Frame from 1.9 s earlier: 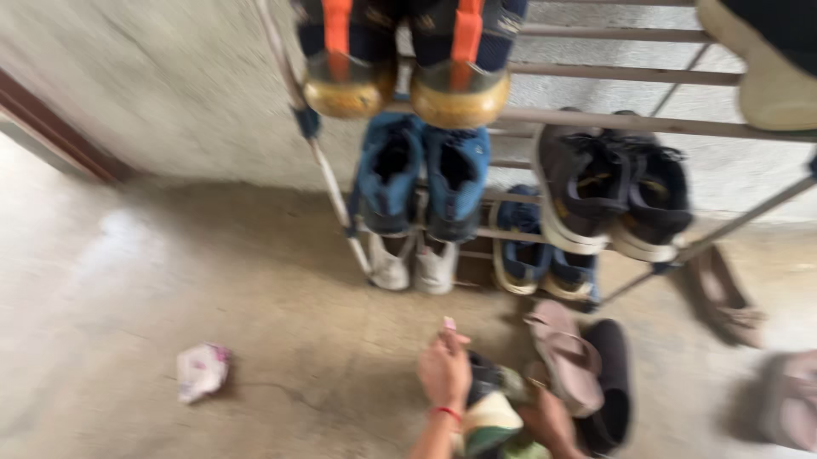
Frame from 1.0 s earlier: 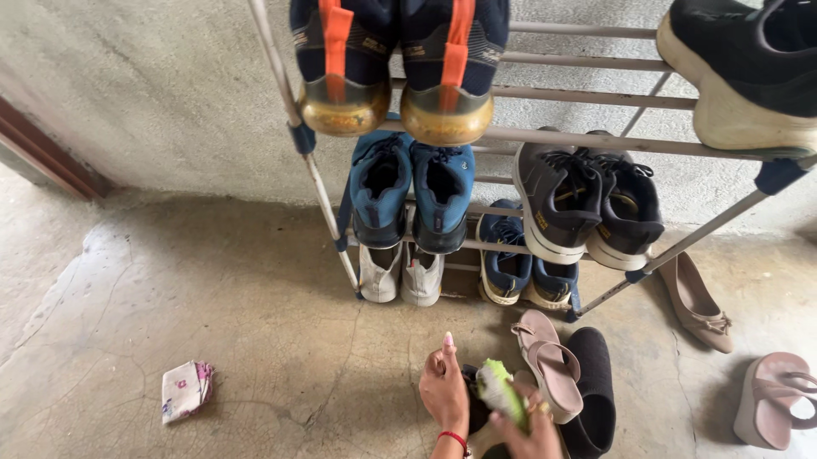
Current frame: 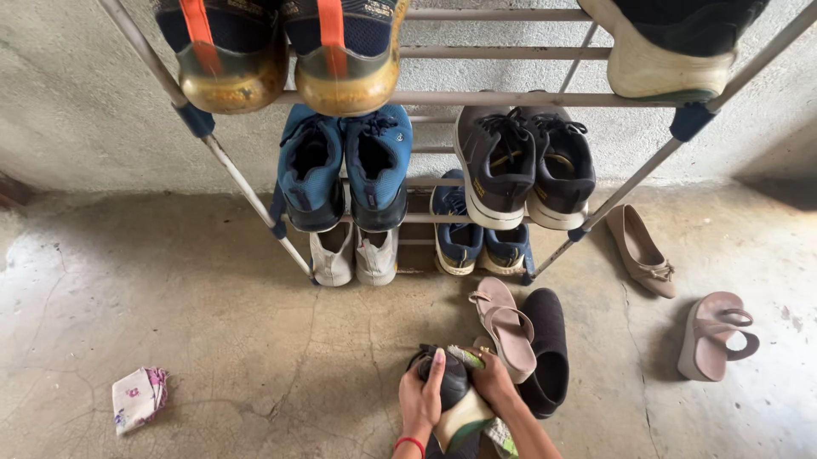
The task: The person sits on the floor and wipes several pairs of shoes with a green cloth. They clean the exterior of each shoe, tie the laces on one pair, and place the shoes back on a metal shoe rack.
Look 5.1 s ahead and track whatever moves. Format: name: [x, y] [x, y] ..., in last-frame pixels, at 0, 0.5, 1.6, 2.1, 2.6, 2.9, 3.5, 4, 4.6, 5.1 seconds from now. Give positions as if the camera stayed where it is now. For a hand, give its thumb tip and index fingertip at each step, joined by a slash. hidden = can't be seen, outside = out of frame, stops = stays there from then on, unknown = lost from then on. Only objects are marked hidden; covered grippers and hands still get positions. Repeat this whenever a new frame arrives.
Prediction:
black lace-up sneaker with cream sole and blue logo: [456, 398] [452, 383] [424, 339] [433, 324] [417, 329] [414, 328] [418, 334] [429, 358] [431, 348] [419, 327]
green and white cloth: [485, 389] [479, 364] [459, 361] [460, 385] [467, 380] [441, 372] [503, 371] [470, 385] [447, 380] [420, 351]
left hand: [439, 351]/[441, 364] [428, 331]/[435, 362] [378, 310]/[397, 327] [388, 303]/[413, 321] [372, 315]/[397, 321] [372, 322]/[393, 328] [457, 373]/[441, 372] [433, 387]/[416, 403] [392, 349]/[424, 349] [381, 338]/[420, 329]
right hand: [469, 365]/[459, 350] [481, 357]/[460, 332] [467, 380]/[445, 355] [467, 407]/[438, 374] [466, 398]/[457, 357] [442, 385]/[448, 342] [520, 359]/[527, 324] [481, 378]/[481, 341] [458, 387]/[441, 354] [438, 364]/[412, 337]

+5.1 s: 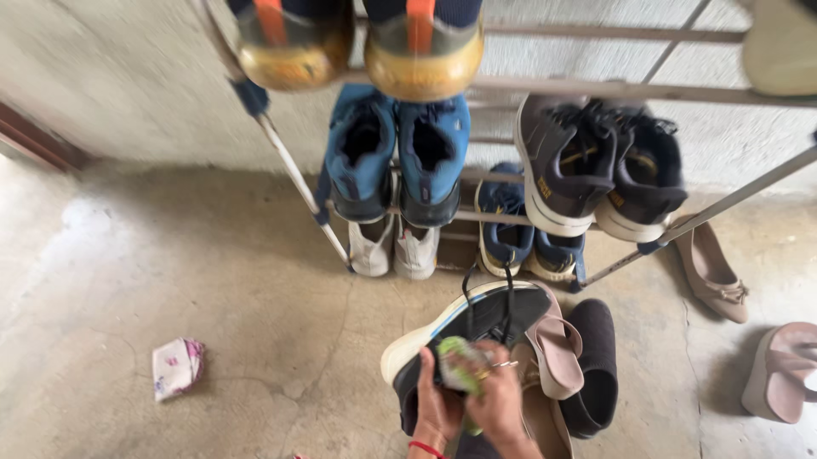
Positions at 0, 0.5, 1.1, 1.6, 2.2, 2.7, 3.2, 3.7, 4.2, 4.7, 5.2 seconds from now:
black lace-up sneaker with cream sole and blue logo: [460, 338] [438, 364] [457, 381] [462, 397] [459, 386] [449, 366] [440, 374] [443, 371] [441, 373] [449, 372] [472, 390]
green and white cloth: [462, 366] [476, 351] [516, 366] [570, 339] [529, 344] [524, 366] [585, 348] [562, 315] [470, 373] [556, 335] [624, 354]
left hand: [419, 346]/[461, 339] [435, 369]/[461, 342] [445, 376]/[484, 352] [451, 391]/[484, 360] [448, 378]/[489, 344] [422, 352]/[459, 325] [410, 360]/[445, 331] [405, 365]/[441, 334] [408, 368]/[464, 331] [405, 373]/[452, 340] [384, 381]/[457, 351]
right hand: [480, 382]/[454, 351] [506, 366]/[475, 336] [527, 376]/[483, 352] [599, 355]/[555, 325] [553, 369]/[528, 331] [536, 399]/[516, 368] [560, 363]/[565, 336] [577, 356]/[563, 304] [507, 386]/[470, 356] [554, 367]/[545, 312] [639, 328]/[652, 271]

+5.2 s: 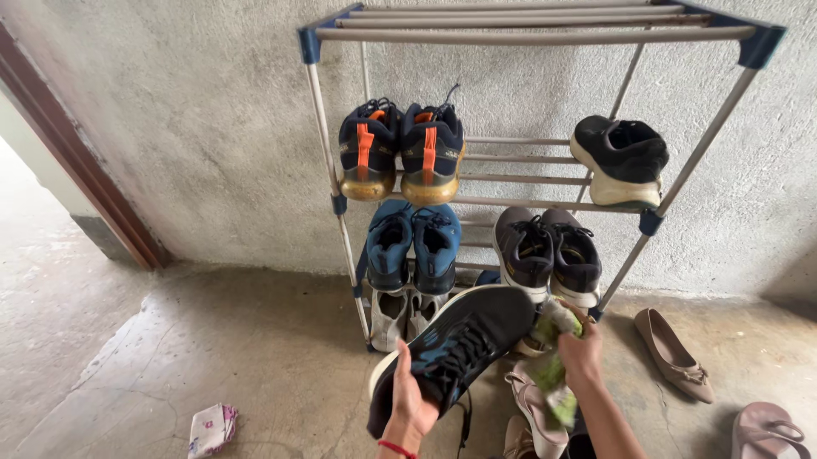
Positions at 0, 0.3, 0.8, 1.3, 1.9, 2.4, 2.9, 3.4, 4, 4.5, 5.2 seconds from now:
black lace-up sneaker with cream sole and blue logo: [449, 351] [459, 345] [449, 318] [441, 317] [431, 303] [427, 324] [431, 321] [453, 334] [453, 358] [450, 411] [442, 378]
green and white cloth: [554, 357] [535, 341] [470, 306] [485, 330] [446, 345] [481, 344] [489, 398] [467, 443] [508, 415] [481, 395] [486, 430]
left hand: [400, 337]/[441, 334] [439, 347]/[450, 346] [413, 320]/[439, 308] [401, 313]/[434, 304] [397, 306]/[443, 302] [407, 313]/[434, 302] [396, 317]/[429, 305] [426, 328]/[460, 322] [464, 355]/[454, 388] [429, 347]/[437, 376] [400, 350]/[416, 367]
right hand: [560, 337]/[564, 301] [542, 319]/[549, 281] [478, 346]/[460, 295] [494, 343]/[488, 299] [459, 368]/[436, 352] [500, 360]/[470, 334] [475, 389]/[469, 353] [459, 390]/[473, 373] [476, 347]/[482, 353] [459, 381]/[456, 352] [475, 438]/[469, 407]

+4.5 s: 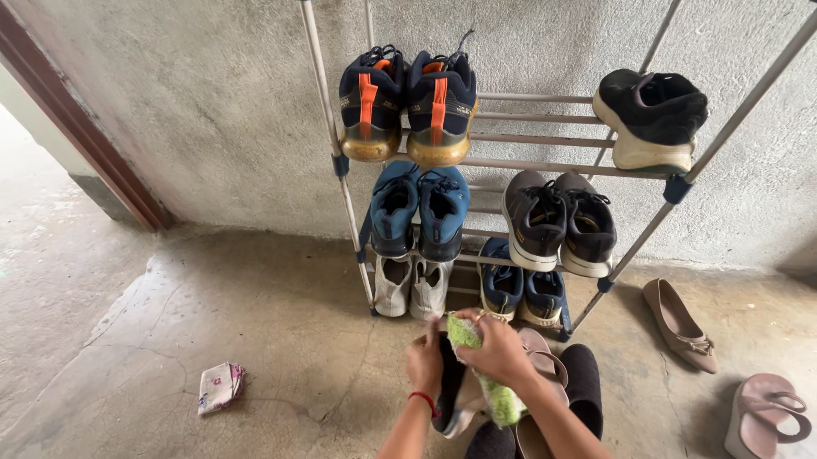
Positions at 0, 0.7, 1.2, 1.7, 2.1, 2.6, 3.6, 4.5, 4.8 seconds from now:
black lace-up sneaker with cream sole and blue logo: [453, 382] [446, 350] [450, 365] [441, 386] [441, 389] [440, 381] [482, 405] [444, 382] [446, 379]
green and white cloth: [485, 367] [488, 399] [537, 401] [476, 413] [473, 413] [474, 400] [572, 431] stops
left hand: [434, 319]/[441, 348] [404, 321]/[420, 338] [479, 382]/[470, 367] [459, 435]/[435, 408] [426, 392]/[438, 399] [437, 385]/[447, 397] [472, 402]/[487, 414] [429, 374]/[419, 393] [431, 374]/[421, 382]
right hand: [464, 355]/[461, 325] [478, 409]/[473, 379] [536, 379]/[544, 354] [473, 381]/[478, 361] [467, 379]/[471, 360] [472, 379]/[467, 357] [522, 396]/[531, 392] [466, 380]/[468, 385] [461, 375]/[471, 382]

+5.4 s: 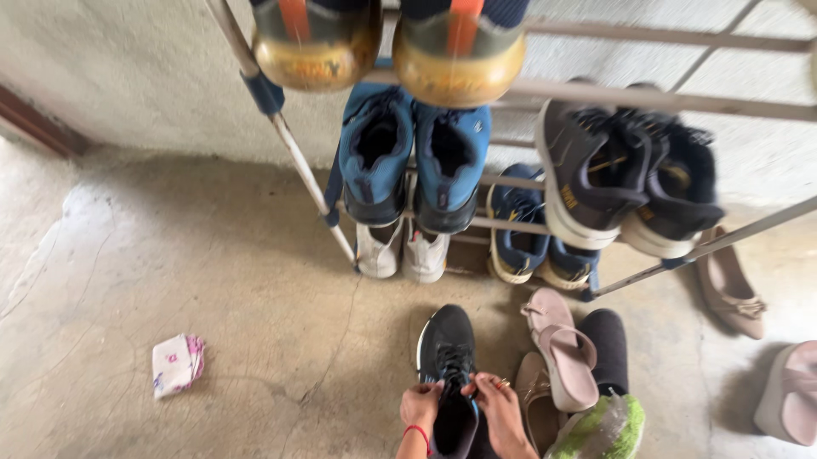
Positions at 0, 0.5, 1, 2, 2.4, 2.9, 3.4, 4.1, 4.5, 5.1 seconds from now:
black lace-up sneaker with cream sole and blue logo: [449, 376] [434, 377] [459, 404] [457, 395] stops
left hand: [441, 379]/[434, 387] [414, 378]/[421, 378] [479, 360]/[490, 364] [462, 364]/[458, 381] [457, 354]/[456, 368] [387, 350]/[393, 379] [434, 365]/[420, 393] [467, 349]/[464, 353] [472, 388]/[468, 394] [466, 383]/[469, 400]
right hand: [482, 378]/[475, 379] [493, 374]/[484, 371] [455, 392]/[450, 382] [478, 386]/[472, 372] [483, 374]/[481, 373] [551, 377]/[541, 391] [482, 391]/[492, 405] [464, 378]/[464, 391] [482, 368]/[473, 367] [484, 400]/[477, 390]

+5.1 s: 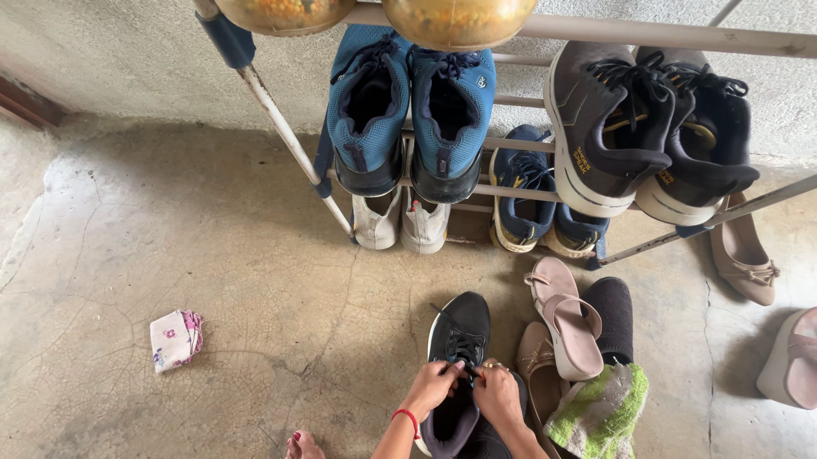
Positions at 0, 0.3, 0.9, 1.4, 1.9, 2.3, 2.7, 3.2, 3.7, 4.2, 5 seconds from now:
black lace-up sneaker with cream sole and blue logo: [456, 370] [453, 371] [452, 369] [453, 374] [453, 369] [454, 373] [453, 377] [463, 321] [469, 315] [465, 319] [514, 314]
left hand: [462, 363]/[464, 380] [458, 356]/[458, 377] [412, 349]/[420, 370] [433, 362]/[439, 378] [448, 410]/[450, 411] [429, 420]/[436, 413] [426, 392]/[418, 381] [452, 344]/[443, 331] [456, 351]/[437, 338] [454, 359]/[436, 344] [477, 410]/[480, 386]
right hand: [480, 380]/[473, 369] [468, 375]/[466, 372] [508, 371]/[502, 384] [473, 382]/[467, 381] [455, 438]/[448, 403] [456, 448]/[441, 426] [467, 424]/[470, 409] [487, 368]/[499, 339] [469, 361]/[495, 357] [477, 373]/[489, 366] [552, 404]/[553, 376]

